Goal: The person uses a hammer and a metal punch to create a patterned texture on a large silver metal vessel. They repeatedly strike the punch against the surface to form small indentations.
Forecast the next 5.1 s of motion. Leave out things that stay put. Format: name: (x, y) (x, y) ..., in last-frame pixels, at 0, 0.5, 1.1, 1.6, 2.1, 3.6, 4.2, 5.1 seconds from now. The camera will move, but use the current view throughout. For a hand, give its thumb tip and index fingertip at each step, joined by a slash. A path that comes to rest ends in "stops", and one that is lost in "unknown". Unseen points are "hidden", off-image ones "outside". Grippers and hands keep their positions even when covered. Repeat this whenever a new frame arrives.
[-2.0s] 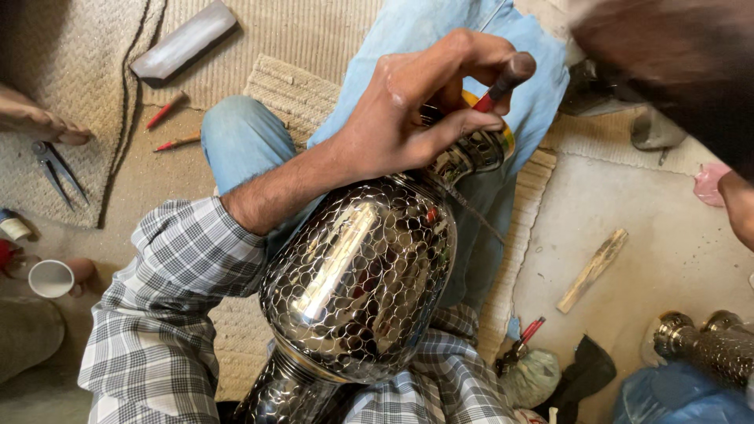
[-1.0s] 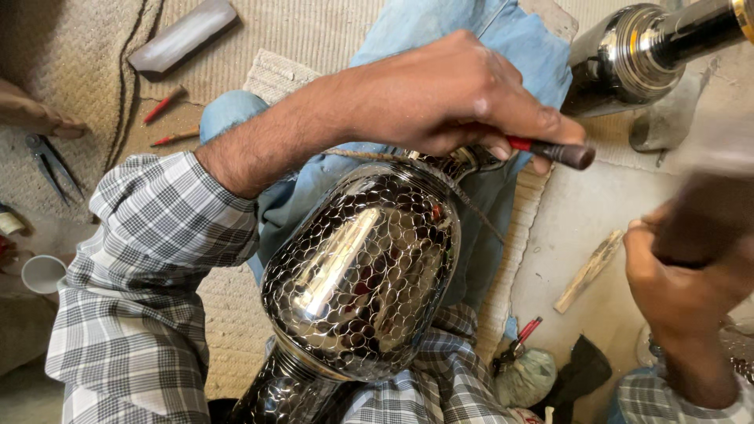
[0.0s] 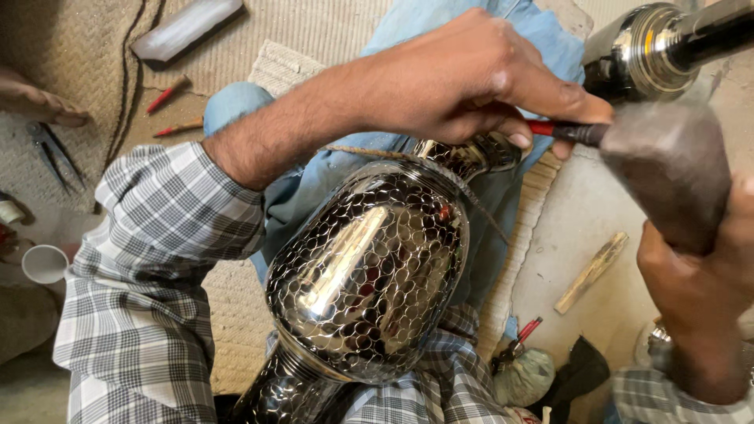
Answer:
red-handled metal punch: (563, 130) (546, 91) (484, 54) (500, 65) (511, 112) (265, 124) (269, 105) (458, 84)
dark wooden mallet bar: (672, 171) (711, 100) (695, 71) (681, 46) (660, 126) (430, 262) (434, 258) (526, 292)
honeycomb-patterned silver vase: (366, 273) (366, 273) (366, 273) (366, 273) (366, 273) (342, 239) (344, 242) (361, 255)
left hand: (534, 148)/(606, 112) (511, 118)/(566, 70) (485, 100)/(492, 27) (495, 102)/(513, 37) (496, 129)/(532, 93) (276, 147)/(282, 115) (284, 126)/(287, 87) (439, 102)/(481, 76)
right hand: (675, 233)/(687, 212) (672, 171)/(685, 158) (689, 158)/(698, 142) (684, 151)/(688, 135) (685, 185)/(687, 170) (395, 332)/(412, 261) (402, 337)/(413, 261) (448, 257)/(466, 254)

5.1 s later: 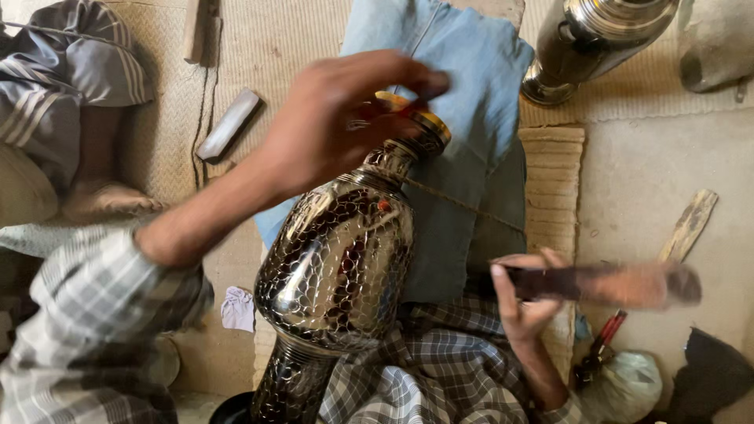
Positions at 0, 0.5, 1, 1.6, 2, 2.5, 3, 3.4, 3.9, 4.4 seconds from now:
red-handled metal punch: (418, 99) (499, 147) (493, 162) (492, 166) (495, 153) (500, 139) (478, 137) (503, 151) (500, 167) (510, 157)
dark wooden mallet bar: (595, 284) (570, 228) (568, 225) (554, 220) (546, 210) (637, 185) (565, 174) (629, 197) (609, 229) (575, 216)
left hand: (410, 119)/(434, 86) (481, 148)/(549, 134) (463, 163)/(523, 164) (464, 167)/(514, 175) (470, 157)/(533, 150) (459, 140)/(532, 115) (453, 144)/(505, 115) (472, 145)/(530, 130) (469, 166)/(541, 161) (475, 163)/(548, 155)
right hand: (495, 263)/(513, 256) (483, 265)/(525, 242) (488, 254)/(540, 232) (490, 255)/(572, 232) (501, 250)/(574, 228) (552, 248)/(647, 217) (570, 234)/(634, 204) (559, 250)/(649, 229) (518, 246)/(607, 238) (516, 241)/(593, 226)

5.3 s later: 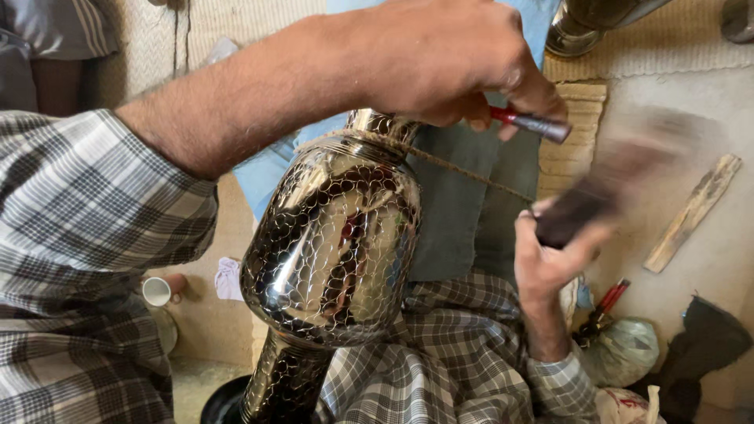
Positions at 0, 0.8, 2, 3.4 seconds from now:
red-handled metal punch: (525, 121) (519, 80) (532, 121) (531, 122)
dark wooden mallet bar: (607, 188) (722, 145) (637, 173) (663, 208)
left hand: (492, 131)/(569, 121) (473, 96)/(524, 49) (503, 117)/(567, 103) (489, 132)/(567, 116)
right hand: (528, 215)/(618, 197) (642, 184)/(707, 133) (567, 213)/(667, 198) (559, 215)/(669, 217)

